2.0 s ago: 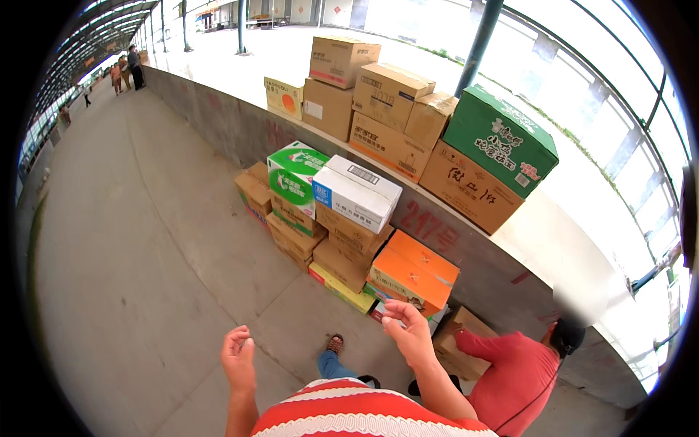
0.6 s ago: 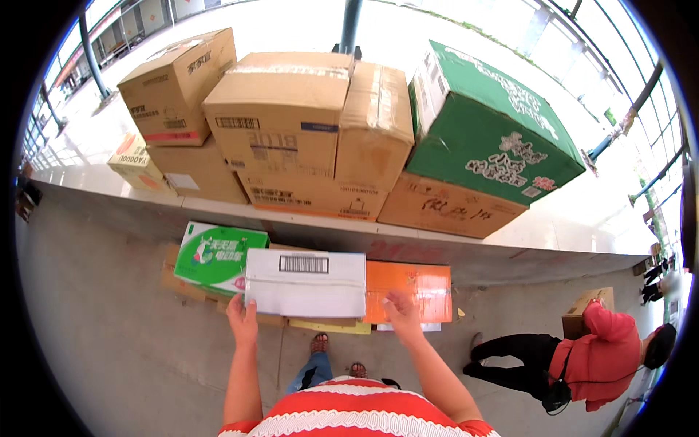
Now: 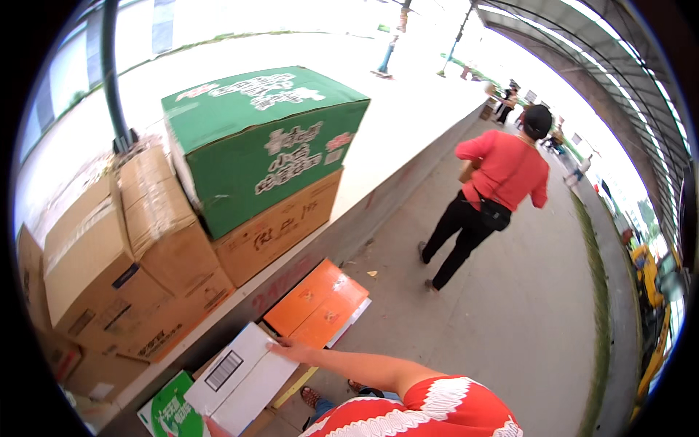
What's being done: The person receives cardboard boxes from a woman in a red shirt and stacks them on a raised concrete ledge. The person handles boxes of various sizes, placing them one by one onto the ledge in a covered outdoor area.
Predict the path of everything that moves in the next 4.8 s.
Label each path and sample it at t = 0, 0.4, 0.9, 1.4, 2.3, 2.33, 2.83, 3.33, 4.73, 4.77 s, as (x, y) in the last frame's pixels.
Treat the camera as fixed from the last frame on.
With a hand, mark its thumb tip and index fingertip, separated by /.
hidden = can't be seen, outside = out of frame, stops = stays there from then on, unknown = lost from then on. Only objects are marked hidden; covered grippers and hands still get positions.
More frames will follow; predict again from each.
white carton with barcode: (240, 377) (254, 368) (273, 362) (339, 349) (515, 328) (517, 329) (514, 324) (520, 321) (549, 272) (551, 269)
left hand: (205, 407)/(208, 394) (216, 365)/(223, 353) (239, 351)/(248, 339) (278, 343)/(288, 332) (448, 320)/(447, 313) (452, 320)/(451, 314) (455, 304)/(450, 308) (464, 301)/(460, 304) (506, 256)/(499, 264) (507, 255)/(501, 263)
right hand: (268, 345)/(278, 339) (266, 345)/(271, 339) (280, 344)/(277, 337) (372, 329)/(360, 320) (525, 342)/(516, 333) (526, 343)/(517, 335) (520, 352)/(513, 347) (524, 355)/(518, 349) (553, 314)/(545, 312) (554, 312)/(546, 310)

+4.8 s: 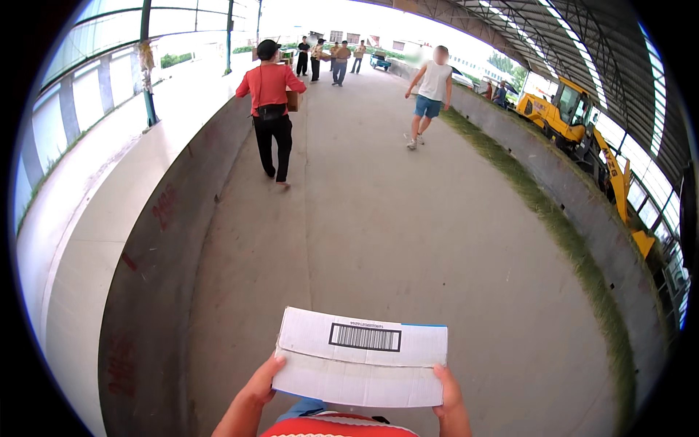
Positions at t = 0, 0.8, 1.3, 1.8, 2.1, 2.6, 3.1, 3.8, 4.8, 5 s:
white carton with barcode: (362, 358) (348, 319) (318, 266) (333, 244) (336, 229) (332, 225) (335, 216) (339, 212) (299, 219) (296, 221)
left hand: (279, 361)/(293, 355) (267, 327)/(279, 322) (246, 280)/(257, 277) (268, 240)/(279, 248) (273, 230)/(283, 238) (269, 228)/(278, 235) (275, 233)/(281, 237) (291, 247)/(290, 251) (289, 249)/(270, 272) (289, 260)/(269, 280)
right hand: (437, 369)/(427, 357) (418, 314)/(409, 304) (379, 257)/(372, 253) (391, 247)/(386, 247) (394, 228)/(389, 230) (390, 222)/(384, 222) (388, 204)/(378, 205) (381, 183)/(367, 188) (327, 173)/(319, 187) (322, 171)/(313, 184)

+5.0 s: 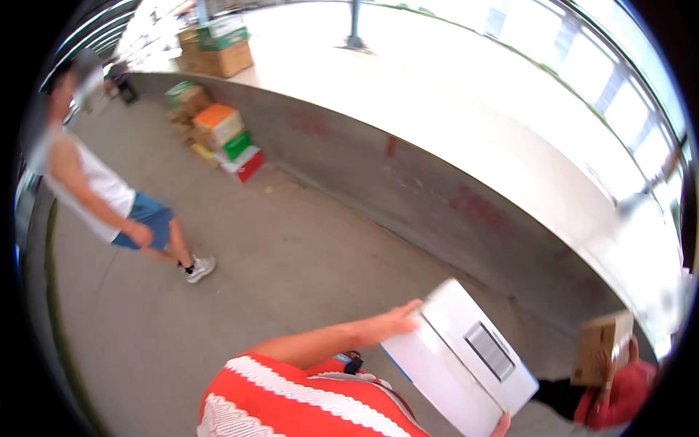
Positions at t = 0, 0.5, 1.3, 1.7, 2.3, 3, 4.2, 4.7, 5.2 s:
white carton with barcode: (461, 358) (502, 365) (442, 337) (451, 340) (466, 350) (495, 346) (497, 324) (384, 245) (423, 304)
left hand: (415, 325)/(417, 304) (397, 310)/(408, 307) (383, 315)/(378, 293) (383, 327)/(377, 301) (394, 333)/(387, 306) (391, 346)/(381, 329) (363, 312)/(355, 304) (297, 265)/(293, 259) (301, 281)/(296, 273)
right hand: (506, 411)/(498, 397) (488, 419)/(488, 405) (494, 365)/(484, 358) (498, 336)/(486, 332) (499, 327)/(484, 318) (470, 296)/(456, 288) (454, 307)/(446, 296) (382, 289)/(384, 279) (389, 315)/(395, 306)

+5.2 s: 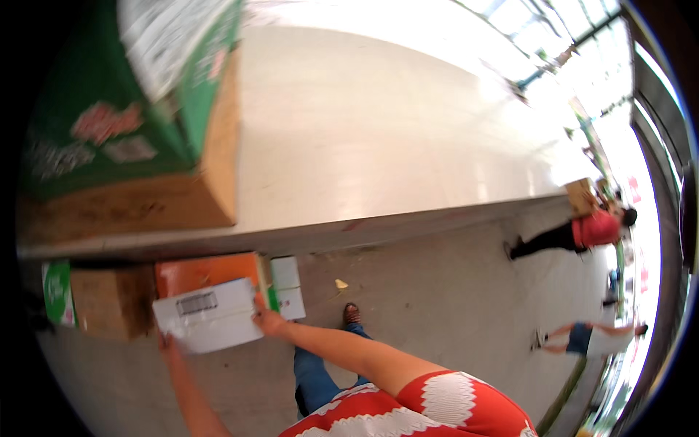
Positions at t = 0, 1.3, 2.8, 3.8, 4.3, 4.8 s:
white carton with barcode: (210, 317) hidden hidden (232, 304) stops
taped brown carton with blue lettering: (483, 192) (483, 192) (483, 192) (483, 192) (528, 86) (505, 94)
left hand: (164, 330)/(157, 325) (396, 252)/(389, 232) unknown
right hand: (248, 314)/(252, 296) (445, 326)/(442, 330) (466, 275)/(456, 276) (537, 195)/(536, 194) (545, 143)/(537, 147) (541, 136)/(532, 137)

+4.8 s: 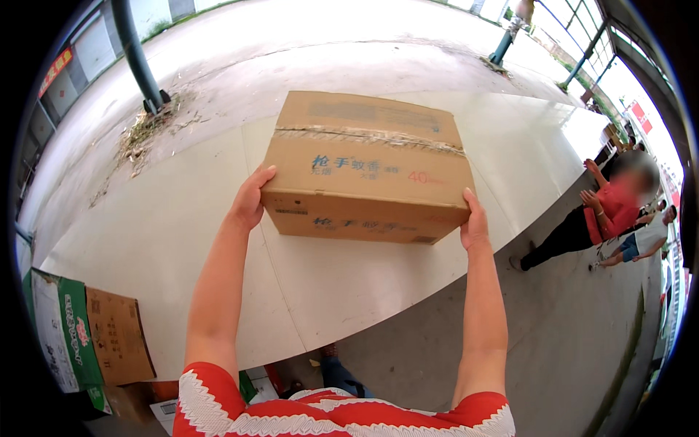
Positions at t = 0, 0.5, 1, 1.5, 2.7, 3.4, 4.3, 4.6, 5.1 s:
taped brown carton with blue lettering: (366, 166) (341, 174) (216, 276) (181, 314) (177, 317) (180, 323) (361, 424) (362, 417) (325, 382)
left hand: (272, 167)/(280, 161) (230, 219)/(234, 190) (137, 352)/(134, 321) (123, 373)/(127, 359) (117, 372)/(123, 367) (122, 363)/(128, 355) outside outside (290, 410)/(281, 402)
right hand: (468, 190)/(460, 188) (480, 215)/(468, 205) (360, 299)/(348, 283) (254, 356)/(262, 334) (234, 355)/(244, 325) (235, 338)/(245, 324) (462, 436)/(459, 425) (437, 425)/(436, 418) (374, 390)/(375, 384)

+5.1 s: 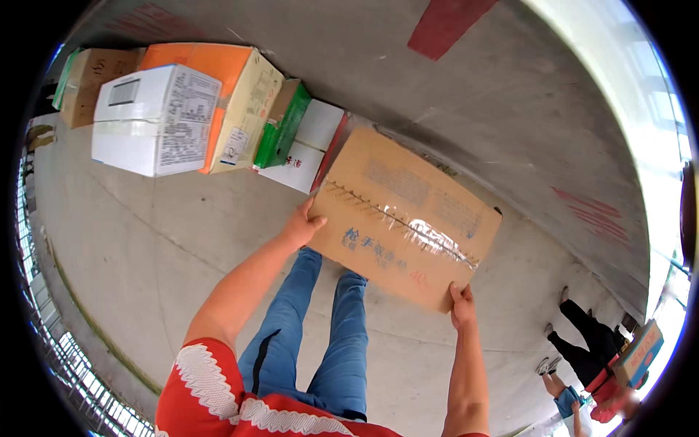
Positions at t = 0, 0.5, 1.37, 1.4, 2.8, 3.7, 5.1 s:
taped brown carton with blue lettering: (403, 219) (387, 192) (391, 187) stops
brown and blue carton with red logo: (639, 354) (639, 354) (639, 354) (639, 354) (623, 375) hidden (412, 277)
left hand: (325, 219)/(321, 196) (323, 197)/(309, 178) (315, 265)/(312, 246) (314, 266)/(310, 249) (626, 404)/(633, 358) unknown
right hand: (454, 285)/(455, 276) (427, 238)/(435, 241) (364, 281)/(374, 273) (370, 284)/(378, 276) (614, 386)/(605, 384) unknown

